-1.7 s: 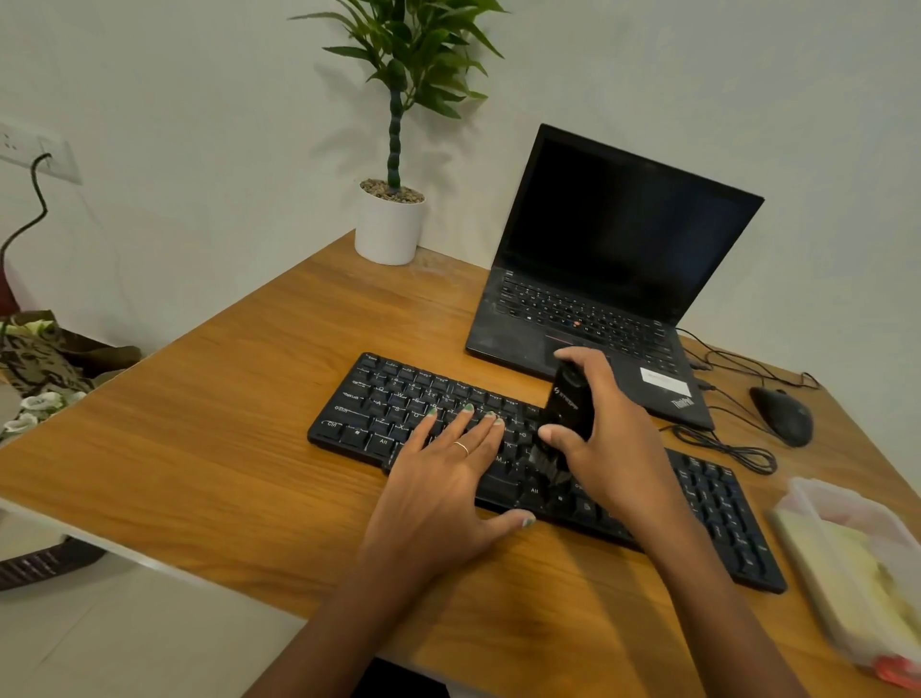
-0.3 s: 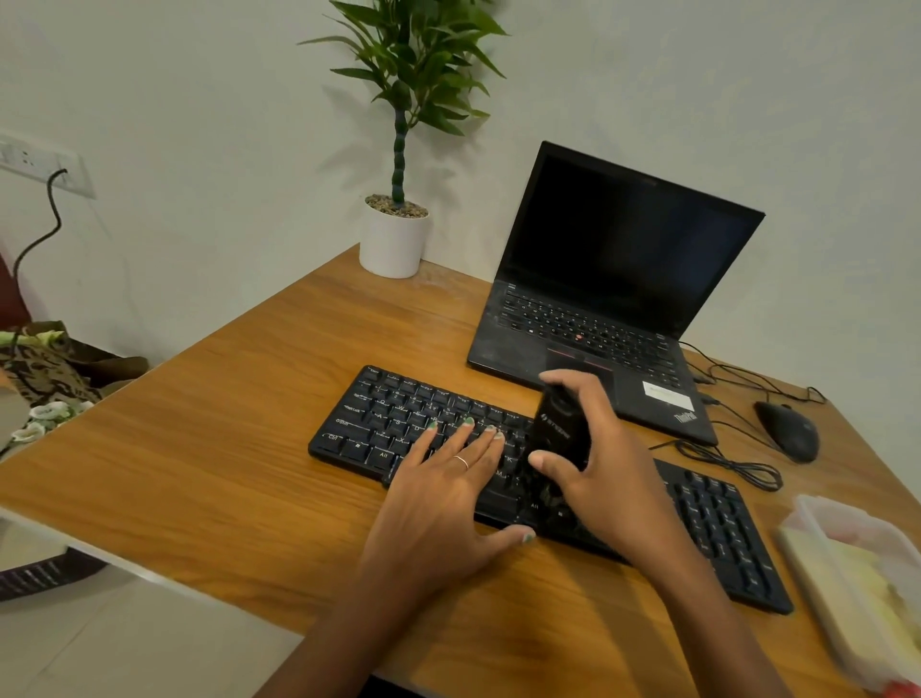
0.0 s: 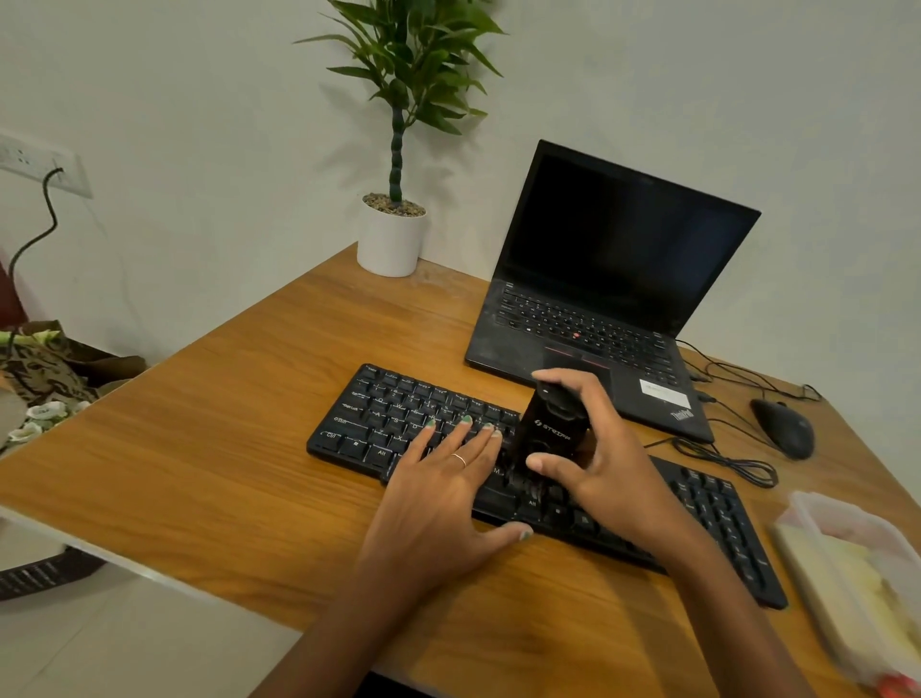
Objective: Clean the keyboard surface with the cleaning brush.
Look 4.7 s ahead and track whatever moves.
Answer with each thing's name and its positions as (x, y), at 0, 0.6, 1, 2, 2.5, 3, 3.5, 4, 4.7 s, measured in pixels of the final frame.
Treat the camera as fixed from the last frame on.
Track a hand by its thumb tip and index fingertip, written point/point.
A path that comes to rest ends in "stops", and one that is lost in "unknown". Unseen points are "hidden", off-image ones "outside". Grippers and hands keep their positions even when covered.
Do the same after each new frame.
black cleaning brush: (548, 432) (546, 428) (572, 438) (693, 481) (731, 556) (721, 555) (737, 506) (569, 383) (571, 382)
left hand: (541, 517)/(506, 409) (538, 516)/(506, 412) (539, 516)/(506, 411) (549, 533)/(509, 426) (549, 539)/(502, 431) (541, 536)/(498, 451) (536, 516)/(495, 444) (537, 525)/(483, 432) (537, 515)/(480, 441)
right hand: (528, 461)/(536, 375) (525, 451)/(528, 373) (552, 465)/(557, 383) (663, 494)/(713, 410) (689, 557)/(789, 511) (661, 558)/(776, 520) (673, 509)/(803, 473) (544, 397)/(581, 326) (548, 393)/(581, 326)

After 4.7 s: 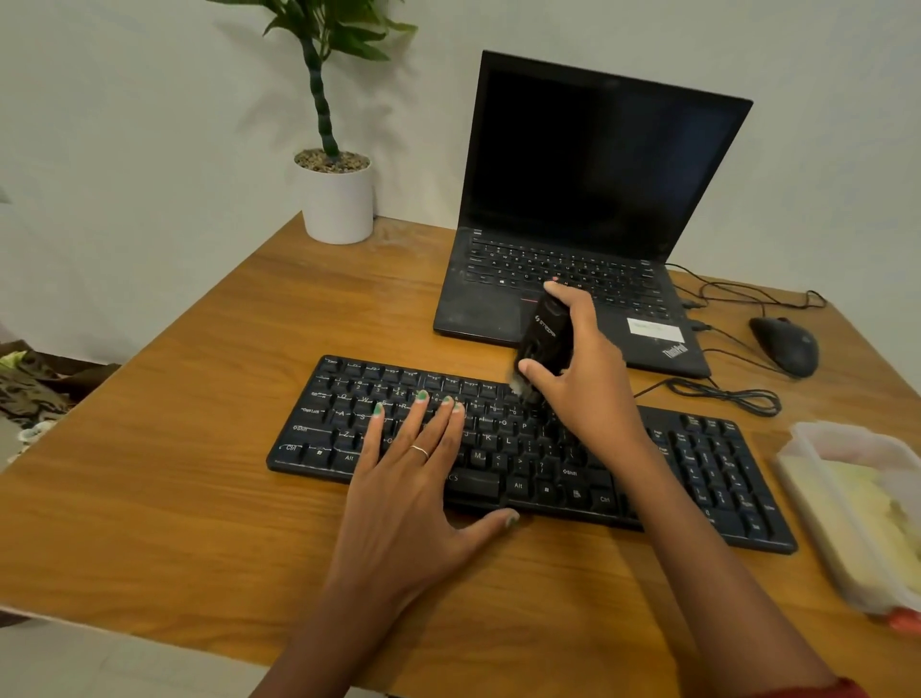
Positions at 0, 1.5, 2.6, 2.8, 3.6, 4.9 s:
black cleaning brush: (544, 345) (537, 358) (526, 360) (506, 382) (498, 388) (503, 401)
left hand: (519, 500)/(456, 421) (518, 503)/(459, 422) (519, 507)/(458, 419) (519, 505)/(460, 416) (517, 504)/(458, 420) (528, 518)/(435, 378)
right hand: (521, 360)/(548, 280) (513, 376)/(538, 287) (505, 381)/(523, 289) (488, 409)/(494, 310) (481, 412)/(477, 314) (490, 428)/(484, 334)

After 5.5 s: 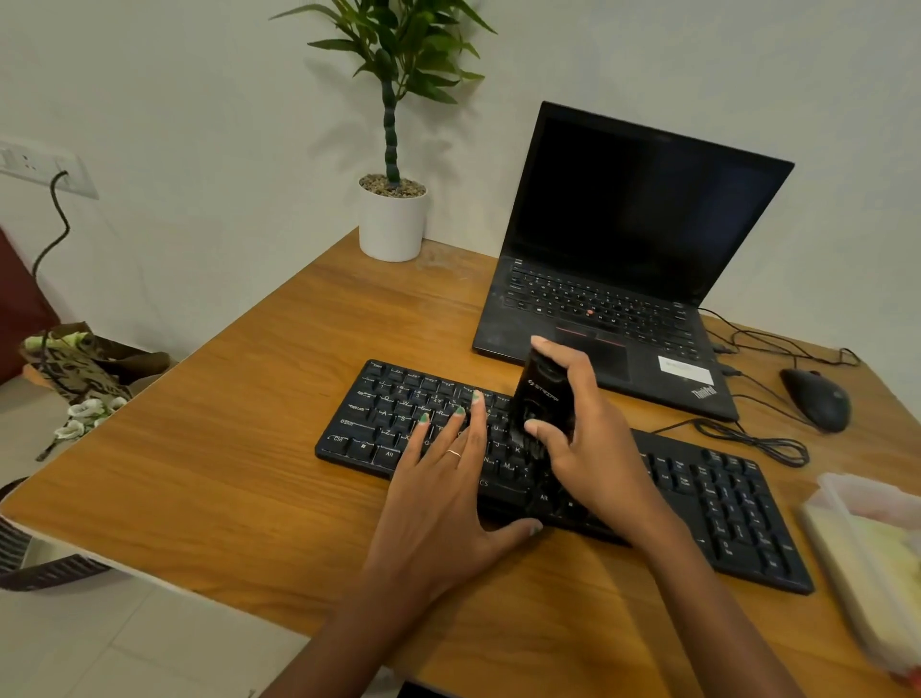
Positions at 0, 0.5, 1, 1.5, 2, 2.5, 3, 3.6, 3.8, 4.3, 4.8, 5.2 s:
black cleaning brush: (541, 400) (531, 405) (546, 411) (523, 434) (542, 418) (565, 404) (542, 394) (546, 384) (561, 370) (558, 367) (539, 368) (545, 374)
right hand: (524, 418)/(534, 334) (516, 431)/(515, 339) (526, 440)/(532, 346) (511, 455)/(509, 362) (521, 445)/(530, 348) (546, 426)/(551, 334) (529, 418)/(543, 328) (535, 408)/(546, 320) (546, 388)/(563, 307) (546, 388)/(549, 308) (527, 390)/(527, 307) (535, 392)/(532, 311)

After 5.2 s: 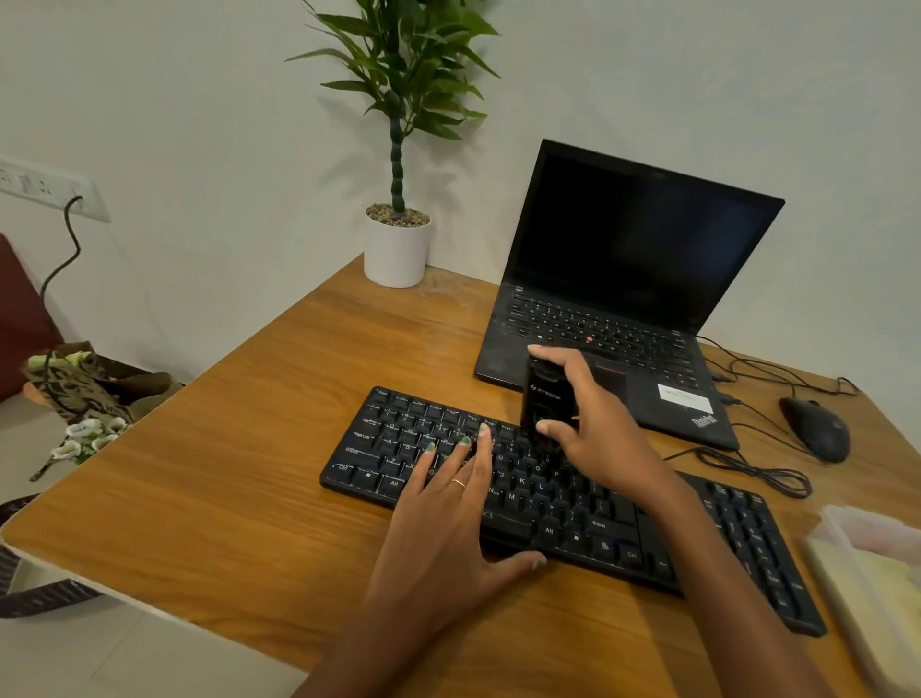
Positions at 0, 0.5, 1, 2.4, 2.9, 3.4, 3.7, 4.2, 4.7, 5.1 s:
black cleaning brush: (547, 403) (544, 412) (574, 424) (553, 427) (565, 417) (557, 408) (550, 397) (545, 396) (540, 394) (522, 401)
left hand: (560, 558)/(487, 416) (559, 555)/(490, 415) (457, 525)/(387, 396) (465, 533)/(427, 429) (465, 530)/(427, 440) (464, 528)/(424, 442) (466, 526)/(425, 440) (464, 526)/(423, 445) (465, 529)/(425, 434) (464, 527)/(426, 444)
right hand: (536, 421)/(533, 341) (533, 436)/(532, 352) (557, 444)/(581, 358) (538, 446)/(558, 361) (548, 434)/(575, 352) (539, 424)/(560, 345) (536, 411)/(557, 332) (530, 417)/(540, 339) (527, 415)/(528, 335) (511, 418)/(505, 339)

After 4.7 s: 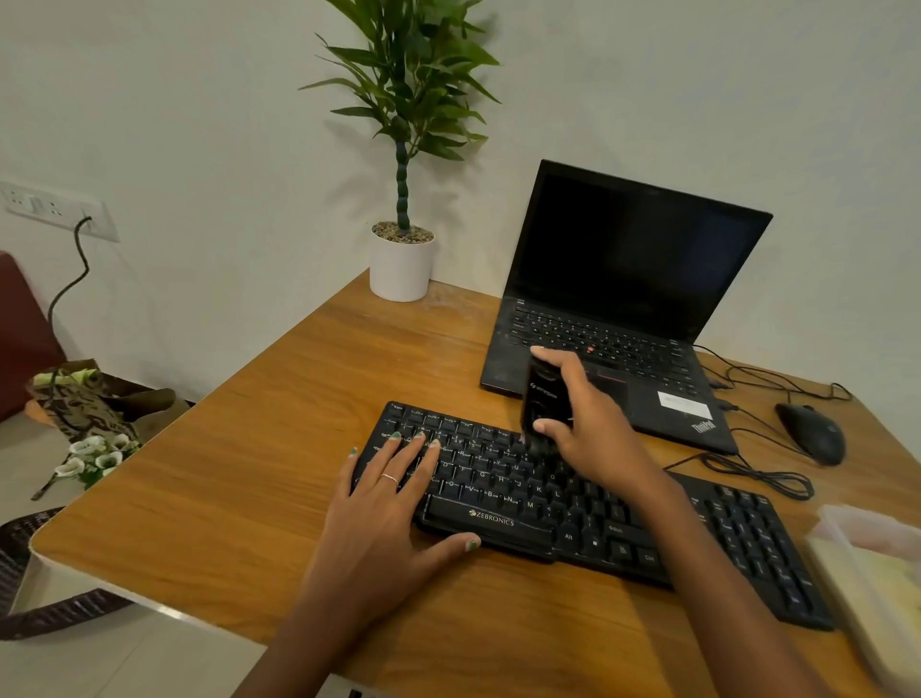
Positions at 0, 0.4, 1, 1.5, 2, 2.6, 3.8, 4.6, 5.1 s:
black cleaning brush: (547, 402) (530, 408) (552, 409) (537, 436) (557, 427) (563, 439) (545, 462) stops
left hand: (478, 532)/(436, 442) (477, 531)/(436, 452) (479, 530)/(435, 452) (478, 530)/(437, 449) (480, 532)/(439, 444) (482, 534)/(440, 453) (500, 541)/(455, 449) (499, 542)/(453, 444) (499, 541)/(453, 455)
right hand: (534, 422)/(534, 345) (519, 425)/(512, 349) (537, 431)/(530, 353) (532, 457)/(522, 373) (546, 448)/(546, 366) (554, 454)/(551, 374) (539, 480)/(536, 394) (531, 474)/(533, 389) (533, 477)/(545, 390)

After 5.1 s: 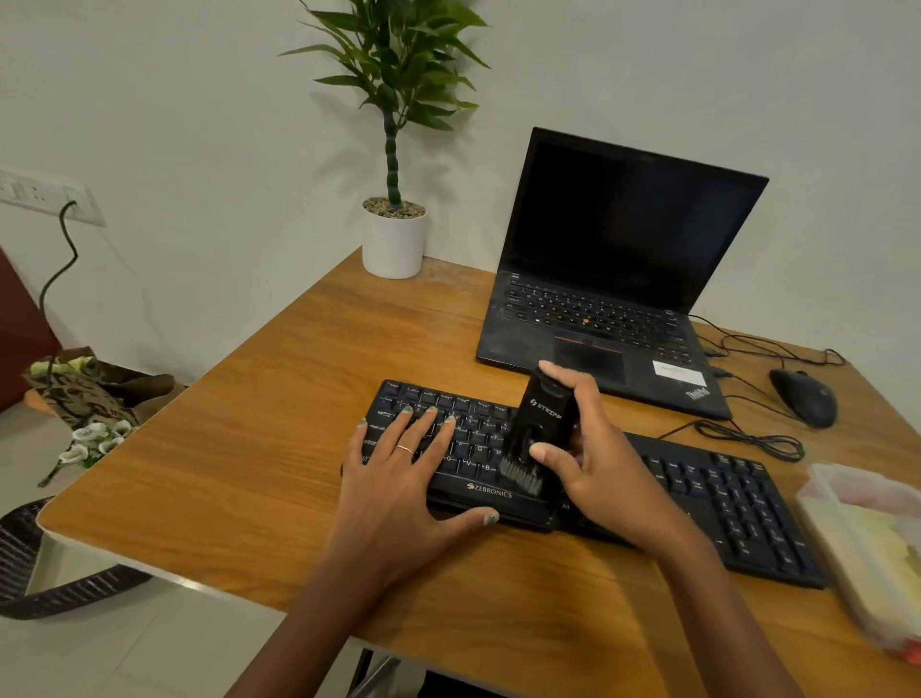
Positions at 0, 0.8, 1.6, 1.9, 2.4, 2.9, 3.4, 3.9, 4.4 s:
black cleaning brush: (540, 427) (545, 419) (523, 446) (520, 449) (500, 449) (523, 447) (517, 448) (479, 445) (463, 436)
left hand: (496, 505)/(451, 426) (495, 503)/(449, 429) (495, 504)/(449, 429) (495, 503)/(449, 429) (497, 503)/(449, 430) (479, 514)/(427, 394) (482, 510)/(420, 387) (487, 511)/(385, 371) (486, 511)/(385, 371)
right hand: (529, 443)/(539, 357) (534, 437)/(541, 354) (518, 470)/(517, 387) (516, 474)/(508, 390) (493, 470)/(480, 389) (514, 470)/(506, 388) (509, 464)/(503, 382) (471, 463)/(455, 377) (458, 453)/(441, 368)

